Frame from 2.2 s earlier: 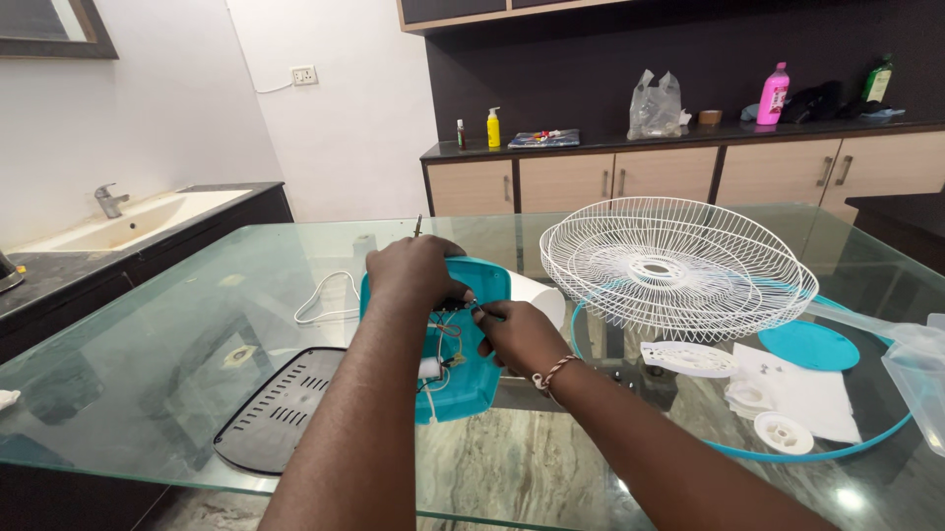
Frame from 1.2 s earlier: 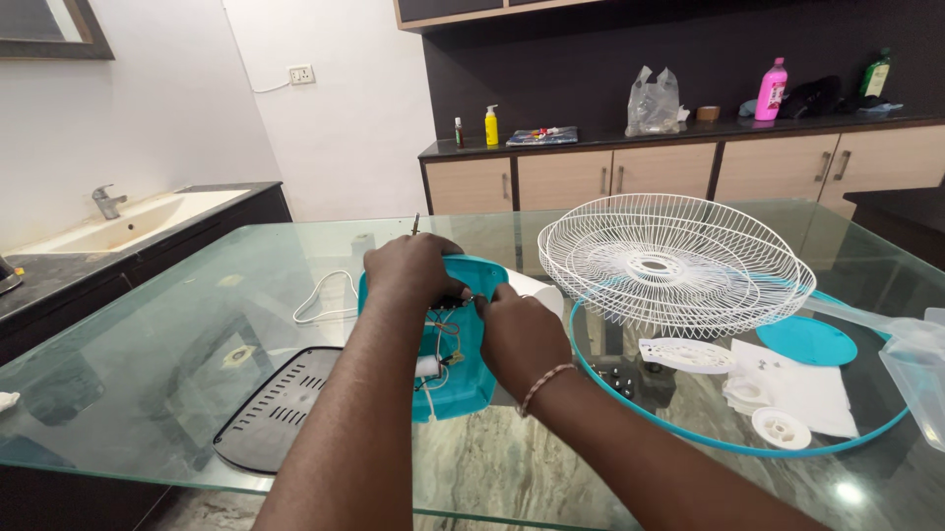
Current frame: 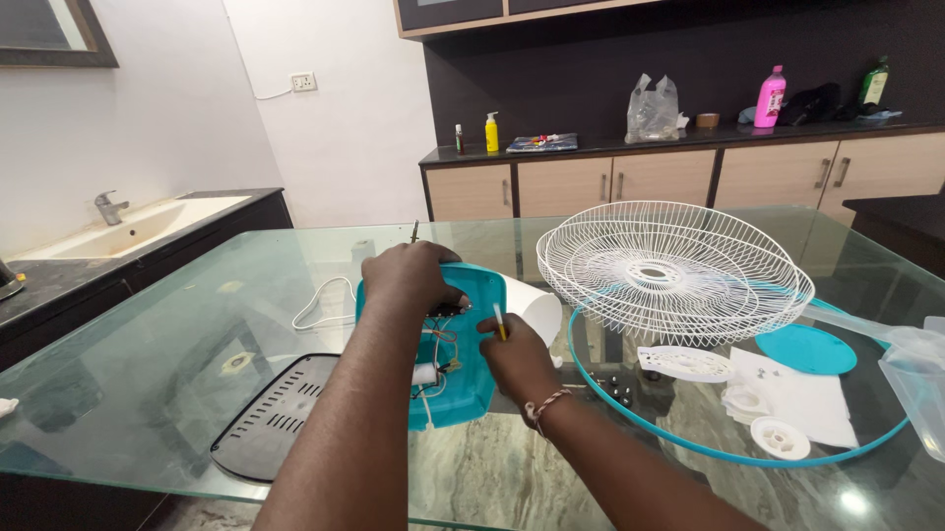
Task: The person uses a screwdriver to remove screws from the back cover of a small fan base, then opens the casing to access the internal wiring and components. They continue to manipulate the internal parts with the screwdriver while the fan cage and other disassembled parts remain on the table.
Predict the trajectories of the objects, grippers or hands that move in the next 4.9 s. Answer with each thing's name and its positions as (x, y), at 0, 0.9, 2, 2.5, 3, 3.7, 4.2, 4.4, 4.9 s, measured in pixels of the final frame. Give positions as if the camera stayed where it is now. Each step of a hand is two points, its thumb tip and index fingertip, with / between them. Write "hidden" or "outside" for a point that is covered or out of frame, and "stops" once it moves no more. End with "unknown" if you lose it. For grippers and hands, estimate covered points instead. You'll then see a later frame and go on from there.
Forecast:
yellow-handled screwdriver: (501, 326) (497, 302) (498, 311) (483, 360) (498, 310) (470, 363) stops
right hand: (484, 345)/(482, 333) (465, 304)/(469, 322) (471, 298)/(471, 318) (473, 305)/(476, 316) stops

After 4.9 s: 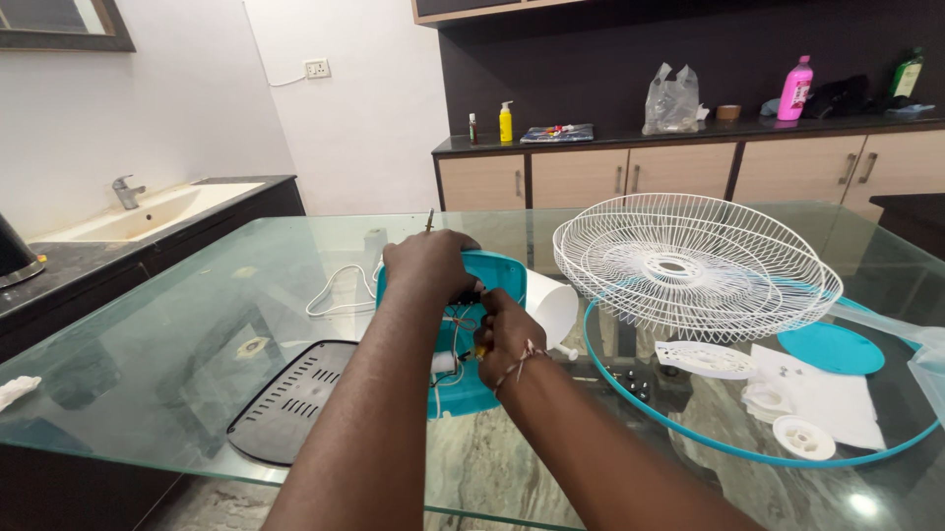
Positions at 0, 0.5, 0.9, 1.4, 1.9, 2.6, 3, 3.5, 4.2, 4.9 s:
yellow-handled screwdriver: (480, 351) (585, 356) (593, 374) (588, 376) (615, 362) (623, 379) (709, 392) (686, 385) (403, 334) (395, 342)
teal fan base with wiring: (453, 335) (449, 331) (449, 331) (449, 331) (449, 331) (449, 331) (449, 331) (449, 331) (449, 331) (433, 336)
left hand: (479, 294)/(473, 253) (475, 276)/(478, 233) (541, 402)/(543, 387) (542, 413)/(538, 404) (541, 415)/(537, 405) (539, 417)/(538, 404) (539, 415)/(537, 406) (542, 415)/(541, 403) (418, 338)/(401, 317) (402, 347)/(390, 331)
right hand: (484, 294)/(495, 309) (561, 377)/(565, 366) (576, 390)/(582, 380) (568, 393)/(580, 381) (599, 371)/(597, 366) (613, 398)/(619, 393) (695, 418)/(702, 414) (675, 395)/(685, 395) (438, 245)/(452, 200) (404, 268)/(384, 255)

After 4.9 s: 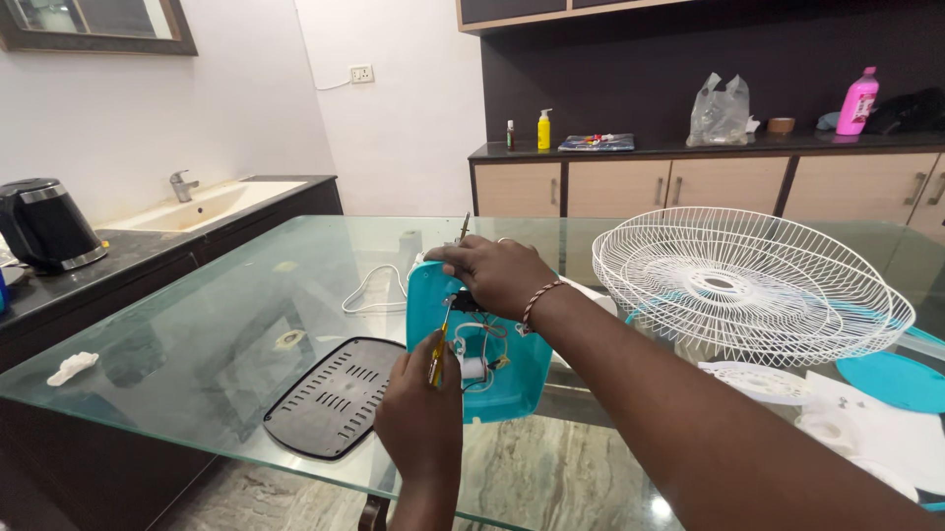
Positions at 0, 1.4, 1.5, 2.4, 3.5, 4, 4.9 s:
yellow-handled screwdriver: (440, 345) (434, 330) (434, 329) (432, 312) (426, 304) (418, 311) (425, 297)
left hand: (447, 351)/(435, 334) (436, 346)/(426, 334) (437, 343)/(425, 335) (436, 318)/(431, 346) (413, 325)/(410, 330) (413, 308)/(418, 341) (425, 308)/(406, 310)
right hand: (451, 271)/(431, 258) (444, 301)/(424, 256) stops

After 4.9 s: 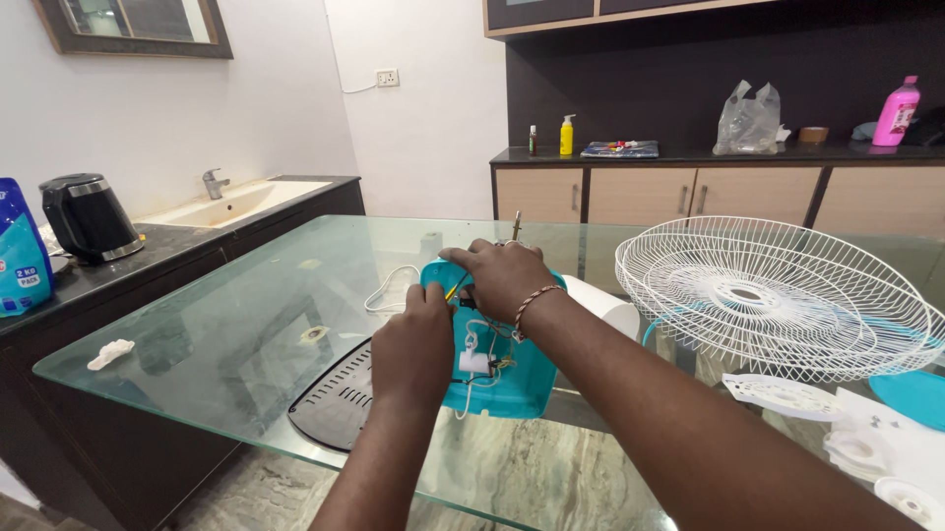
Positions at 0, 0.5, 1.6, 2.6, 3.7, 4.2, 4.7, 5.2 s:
yellow-handled screwdriver: (450, 296) (447, 310) (445, 308) (446, 309) (451, 305) (452, 316) (452, 305) (447, 322)
left hand: (451, 307)/(432, 309) (430, 334)/(428, 327) (436, 329)/(431, 326) (441, 309)/(440, 324) (443, 328)/(435, 319) (451, 327)/(472, 333) (437, 335)/(440, 324) (447, 310)/(460, 327)

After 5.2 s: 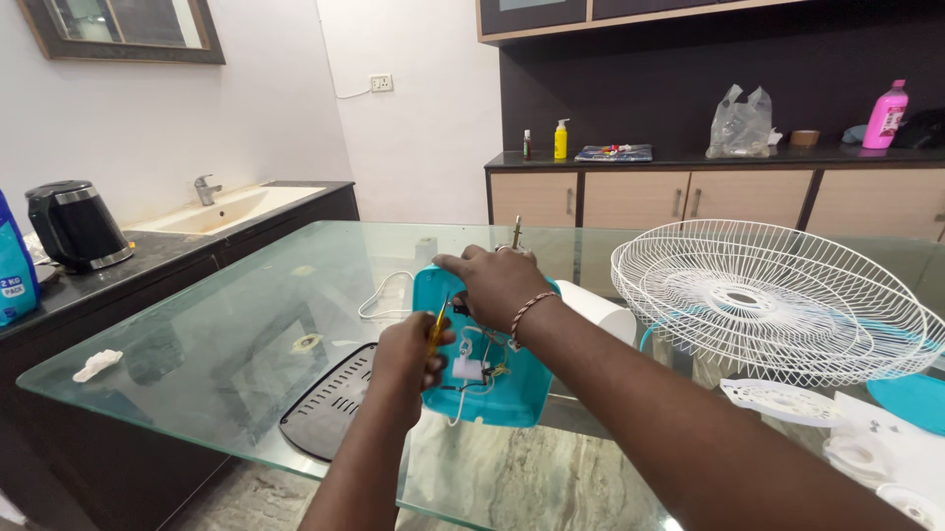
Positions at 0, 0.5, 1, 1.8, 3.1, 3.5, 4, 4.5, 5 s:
left hand: (437, 317)/(450, 334) (428, 333)/(437, 350) (428, 336)/(443, 340) (432, 332)/(436, 338) (426, 342)/(424, 328) (429, 334)/(424, 330) (430, 334)/(428, 331) (433, 334)/(429, 330) (432, 332)/(439, 337)

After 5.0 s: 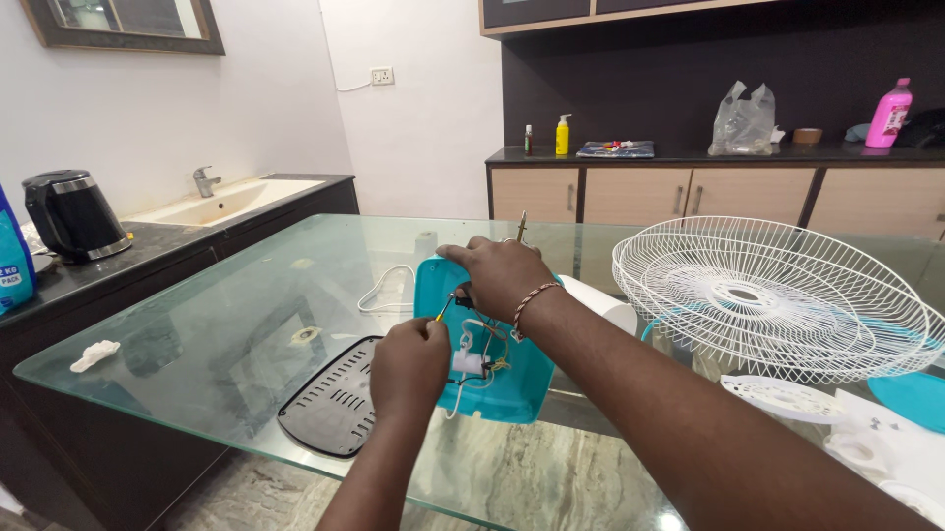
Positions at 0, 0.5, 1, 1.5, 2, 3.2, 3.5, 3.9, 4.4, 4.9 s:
left hand: (435, 326)/(441, 331) (440, 315)/(456, 322) (446, 320)/(450, 316) (444, 322)/(440, 313) stops

